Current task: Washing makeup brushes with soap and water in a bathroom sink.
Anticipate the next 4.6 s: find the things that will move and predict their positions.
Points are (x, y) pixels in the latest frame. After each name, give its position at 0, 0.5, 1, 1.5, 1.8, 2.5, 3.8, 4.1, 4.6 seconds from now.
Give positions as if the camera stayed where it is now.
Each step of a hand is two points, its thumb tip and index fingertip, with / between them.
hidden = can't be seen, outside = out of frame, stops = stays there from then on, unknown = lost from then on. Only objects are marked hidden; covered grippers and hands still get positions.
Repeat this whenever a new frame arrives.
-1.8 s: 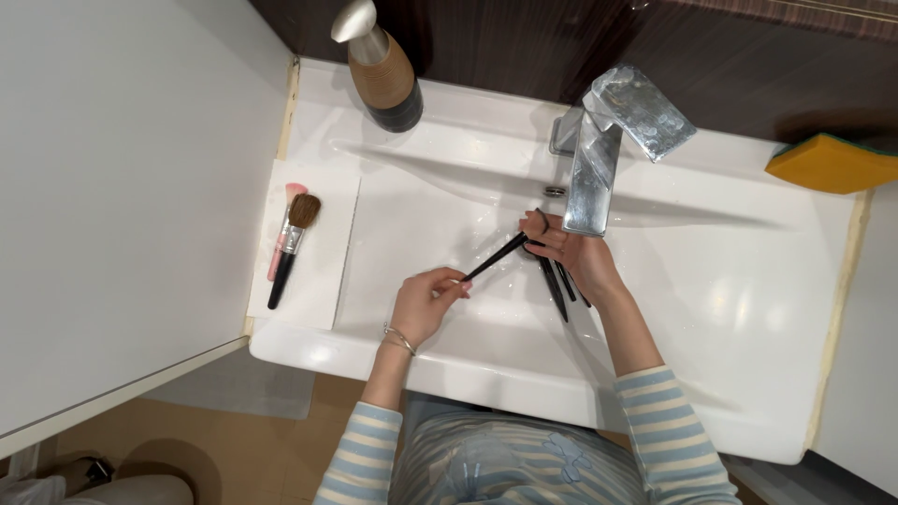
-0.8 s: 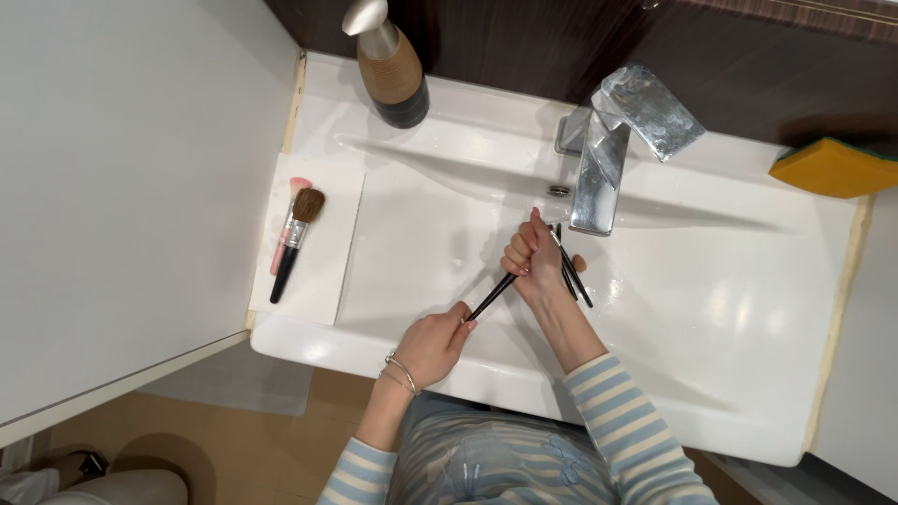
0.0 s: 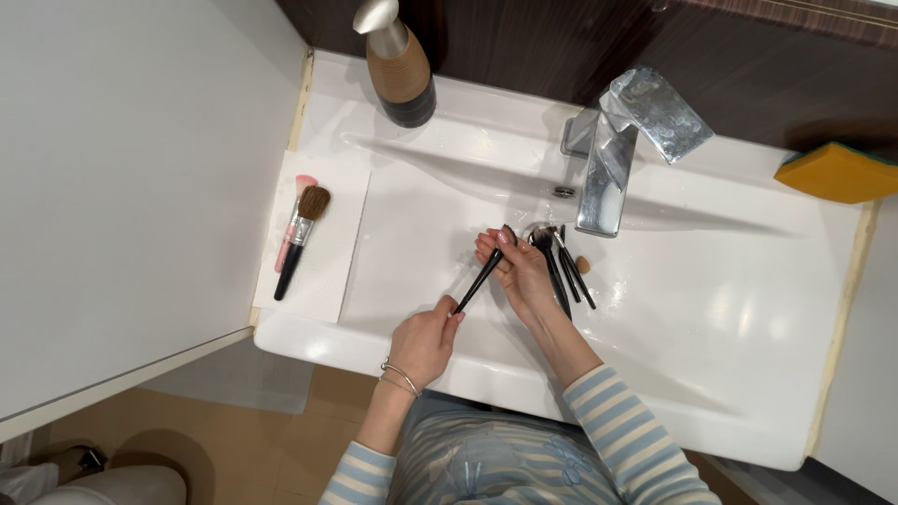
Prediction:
angled blush brush with black handle: (483, 275) (484, 274) (375, 224) (318, 229) (306, 223) stops
thin black eyeshadow brush with silver ferrule: (574, 269) (574, 269) (574, 269) (574, 269) (574, 269) (567, 257) (351, 117) (349, 117) (416, 190)
large powder brush with silver ferrule: (297, 241) (297, 241) (297, 241) (293, 244) (285, 241) (274, 243) stops
pink makeup brush: (290, 223) (290, 223) (290, 223) (290, 223) (279, 223) (267, 221) stops
left hand: (457, 316)/(452, 317) (454, 314)/(450, 313) (359, 289)/(357, 279) (302, 276)/(296, 288) (296, 273)/(289, 288) (404, 253)/(388, 242) (355, 51)/(360, 32) (351, 51)/(355, 24) (415, 129)/(420, 106)
right hand: (503, 234)/(493, 233) (525, 222)/(496, 231) (536, 229)/(493, 245) (536, 240)/(502, 257) (519, 259)/(510, 265) (562, 258)/(572, 257) (387, 44)/outside (388, 50)/outside (466, 149)/(467, 101)

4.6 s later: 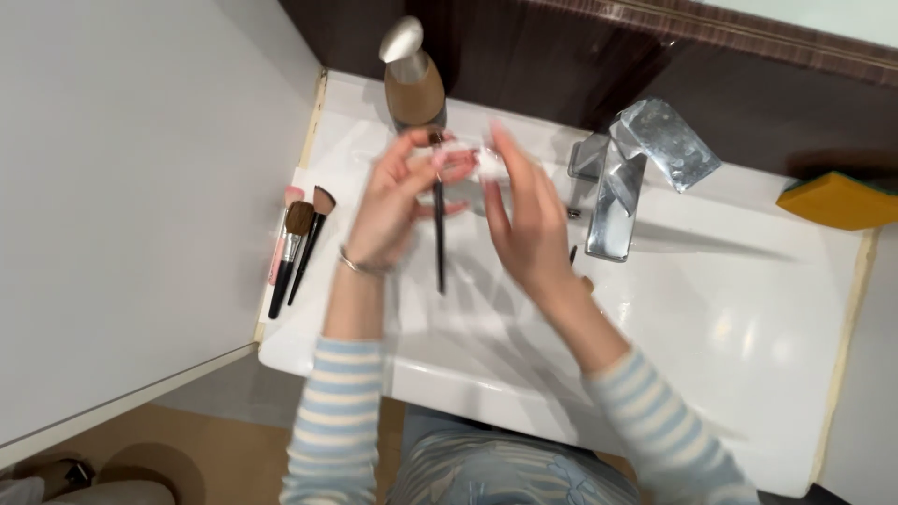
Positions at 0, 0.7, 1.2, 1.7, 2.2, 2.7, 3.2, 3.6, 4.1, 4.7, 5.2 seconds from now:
thin black eyeshadow brush with silver ferrule: (439, 213) (575, 337) (583, 334) (594, 307) (590, 307) (571, 313) (592, 282) (581, 294) (593, 286) (701, 309) (636, 294)
left hand: (439, 154)/(443, 132) (459, 239)/(547, 218) (455, 238)/(535, 207) (468, 231)/(546, 205) (474, 226)/(560, 207) (471, 221)/(554, 204) (479, 221)/(560, 207) (478, 221)/(552, 204) (479, 217)/(554, 201) (581, 162)/(664, 217) (557, 175)/(643, 202)
right hand: (488, 175)/(493, 131) (554, 338)/(559, 323) (557, 325)/(554, 324) (578, 294)/(569, 301) (573, 298)/(561, 296) (554, 305)/(544, 302) (574, 276)/(566, 281) (564, 281)/(562, 286) (574, 273)/(561, 280) (701, 294)/(673, 308) (616, 284)/(609, 281)

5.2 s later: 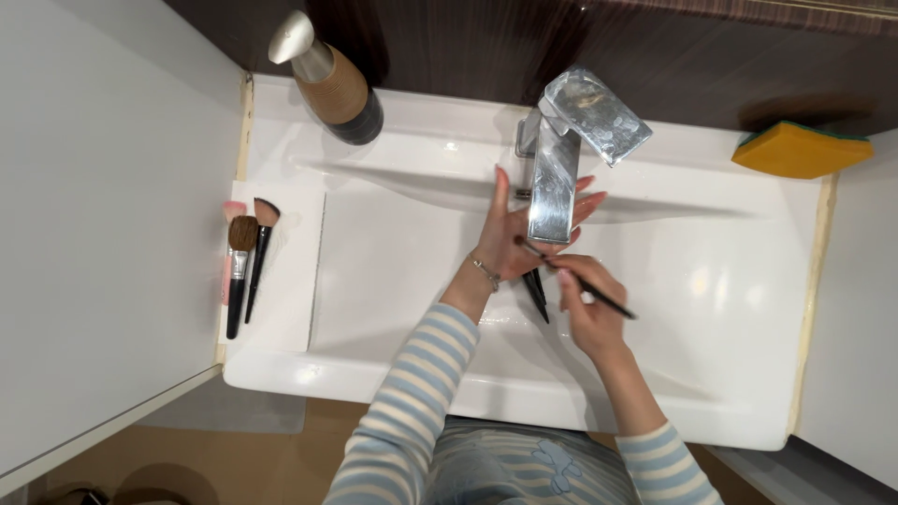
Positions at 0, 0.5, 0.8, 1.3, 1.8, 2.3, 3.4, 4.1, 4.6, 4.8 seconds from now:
thin black eyeshadow brush with silver ferrule: (575, 278) (563, 252) (575, 247) (584, 254) (570, 273) (613, 261) (580, 241) (574, 266) (584, 249) (587, 247)
left hand: (491, 161)/(583, 178) (460, 181)/(535, 184) (467, 182)/(540, 186) (480, 164)/(556, 173) (481, 167)/(556, 175) (538, 155)/(609, 189) (481, 173)/(557, 178) (486, 166)/(553, 171) (489, 169)/(556, 176) (480, 166)/(553, 169)
right hand: (560, 267)/(553, 265) (551, 241)/(540, 260) (570, 239)/(555, 242) (583, 244)/(564, 240) (553, 267)/(538, 268) (599, 249)/(581, 251) (564, 229)/(550, 253) (554, 255)/(540, 259) (572, 240)/(559, 255) (582, 239)/(567, 246)

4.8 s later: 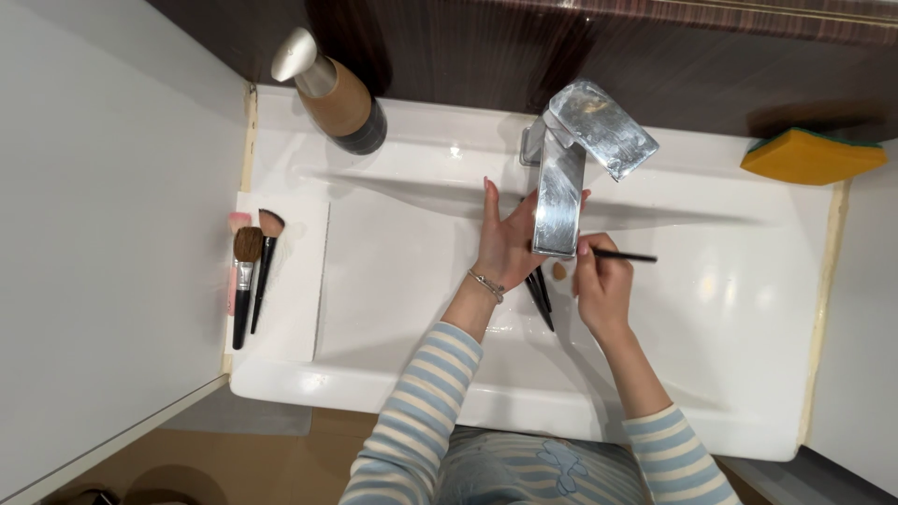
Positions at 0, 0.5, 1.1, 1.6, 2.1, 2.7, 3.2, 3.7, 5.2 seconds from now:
thin black eyeshadow brush with silver ferrule: (591, 252) (580, 270) (572, 256) (658, 250) (576, 266) (574, 259) (581, 266) (584, 256) (593, 249)
left hand: (483, 173)/(556, 175) (474, 182)/(547, 181) (474, 190)/(546, 190) (568, 174)/(627, 198) (484, 181)/(558, 185) (483, 183)/(553, 188) (487, 180)/(557, 187) stops
right hand: (586, 245)/(571, 252) (571, 262)/(555, 267) (558, 249)/(552, 282) (664, 234)/(631, 246) (570, 257)/(553, 257) (564, 251)/(555, 275) (570, 254)/(553, 264) (577, 245)/(562, 263) (587, 238)/(571, 251)

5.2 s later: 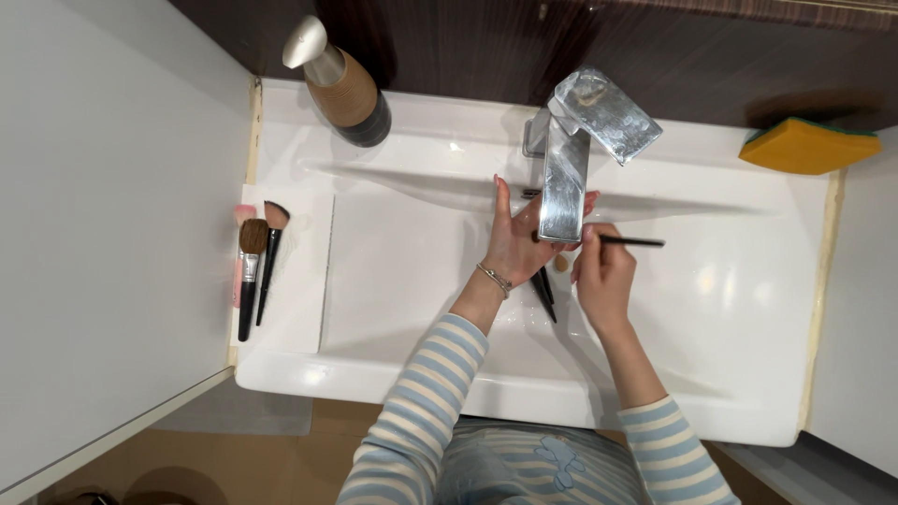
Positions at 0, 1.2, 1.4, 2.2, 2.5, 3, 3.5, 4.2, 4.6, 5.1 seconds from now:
thin black eyeshadow brush with silver ferrule: (598, 238) (600, 239) (583, 245) (576, 247) (575, 245) (579, 246) (600, 235) (569, 251) (579, 249) (569, 268)
left hand: (496, 174)/(563, 180) (534, 199)/(554, 216) (488, 211)/(534, 224) (536, 227)/(537, 227) (514, 216)/(538, 230) (525, 209)/(542, 243) (492, 202)/(535, 198) (467, 189)/(546, 180) stops
right hand: (592, 228)/(576, 241) (608, 234)/(592, 231) (590, 240)/(583, 244) (581, 244)/(572, 242) (581, 241)/(572, 242) (591, 238)/(582, 253) (603, 232)/(604, 228) (550, 249)/(554, 249) (562, 246)/(560, 241) (554, 267)/(555, 260)

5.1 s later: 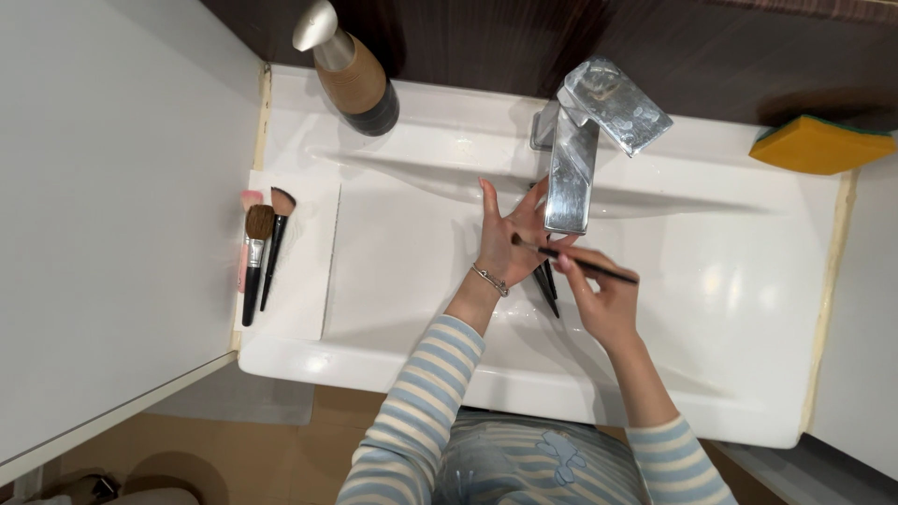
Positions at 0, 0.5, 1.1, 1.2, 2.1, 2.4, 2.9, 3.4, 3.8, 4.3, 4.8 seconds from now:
thin black eyeshadow brush with silver ferrule: (574, 261) (568, 263) (602, 232) (595, 239) (586, 235) (579, 232) (451, 258) (260, 282) (258, 274) stops
small tan makeup sponge: (565, 257) (565, 257) (565, 257) (565, 257) (565, 257) (565, 257) (565, 257) (565, 257) (562, 261) (498, 267) (314, 97)
left hand: (475, 177)/(552, 175) (482, 178)/(555, 177) (479, 173)/(557, 173) (474, 174)/(558, 171) (509, 198)/(539, 213) (493, 205)/(521, 218) (450, 274)/(448, 263) (266, 300)/(260, 311) (301, 288)/(278, 287) (396, 234)/(389, 222) (294, 111)/(281, 93)
right hand: (558, 259)/(559, 252) (554, 262)/(549, 253) (593, 228)/(592, 229) (581, 232)/(583, 234) (600, 226)/(588, 236) (591, 222)/(585, 237) (475, 249)/(471, 236) (488, 269)/(483, 264) (557, 269)/(572, 255) (485, 281)/(487, 256) (343, 110)/(293, 50)

